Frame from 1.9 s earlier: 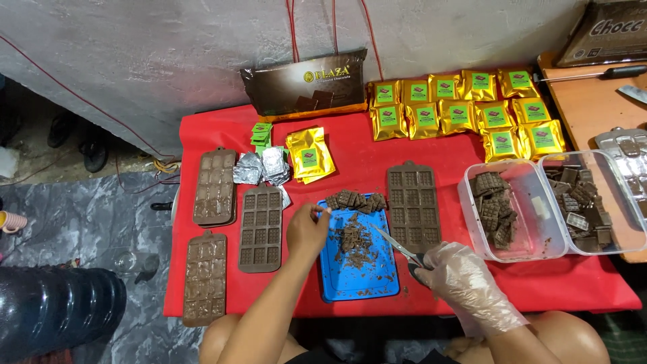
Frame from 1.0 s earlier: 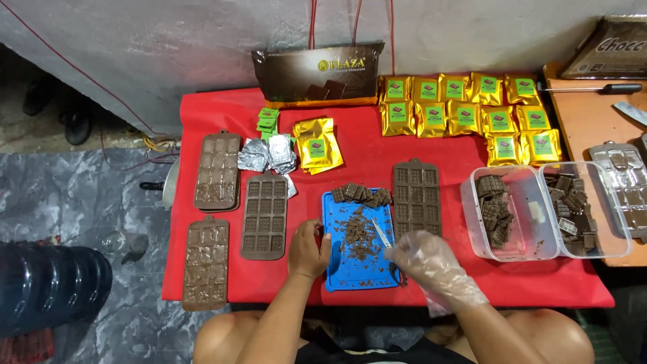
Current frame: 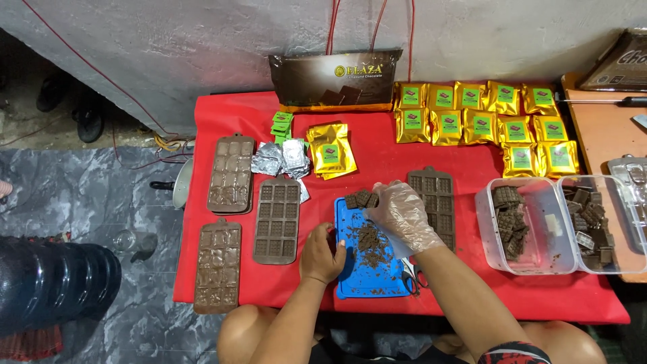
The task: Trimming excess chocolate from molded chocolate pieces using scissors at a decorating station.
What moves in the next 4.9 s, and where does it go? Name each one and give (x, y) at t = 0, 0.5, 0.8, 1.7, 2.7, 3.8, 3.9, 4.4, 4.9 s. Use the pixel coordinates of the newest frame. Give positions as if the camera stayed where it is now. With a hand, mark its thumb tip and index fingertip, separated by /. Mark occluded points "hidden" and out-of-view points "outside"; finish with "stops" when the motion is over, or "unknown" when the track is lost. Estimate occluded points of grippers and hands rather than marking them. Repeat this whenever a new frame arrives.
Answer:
molded chocolate pieces: (391, 204) (387, 203) (442, 217) (499, 195) hidden hidden hidden hidden hidden
molded chocolate pieces: hidden hidden (399, 204) (399, 204) (399, 204) (375, 202) (376, 202) (379, 202) (419, 196)
right hand: (366, 208)/(375, 193) (381, 213)/(387, 190) (439, 212)/(447, 201) (495, 196)/(502, 200) (447, 205)/(454, 197) (373, 211)/(378, 197) (374, 212)/(377, 196) (375, 213)/(380, 198) (414, 207)/(410, 185)

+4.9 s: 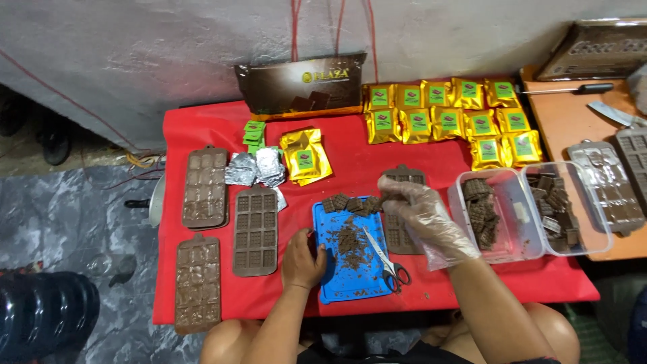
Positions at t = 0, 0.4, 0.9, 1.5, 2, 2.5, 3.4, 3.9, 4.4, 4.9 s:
molded chocolate pieces: (388, 196) (485, 187) hidden hidden hidden hidden hidden hidden hidden hidden
molded chocolate pieces: (372, 204) (372, 204) (372, 204) (372, 204) (372, 204) (372, 204) (354, 205) (354, 205) (356, 203) (376, 207)
right hand: (384, 208)/(379, 186) (484, 177)/(495, 149) (473, 189)/(475, 181) (476, 188)/(476, 190) (468, 192)/(476, 191) (429, 184)/(429, 185) (353, 210)/(356, 196) (349, 211)/(356, 200) (353, 211)/(358, 196) (377, 207)/(376, 198)

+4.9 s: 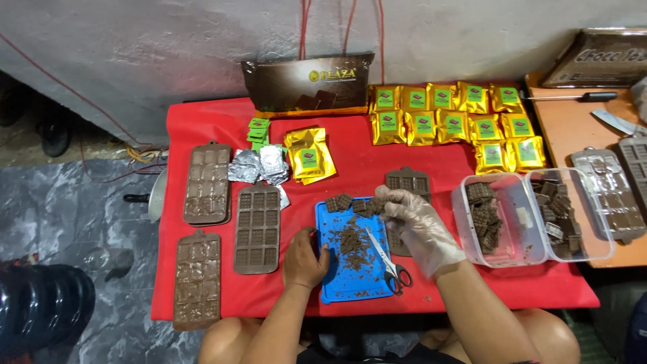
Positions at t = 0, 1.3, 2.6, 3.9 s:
right hand: (384, 206)/(383, 197) (478, 200)/(487, 193) (475, 179)/(479, 177) (354, 214)/(358, 208)

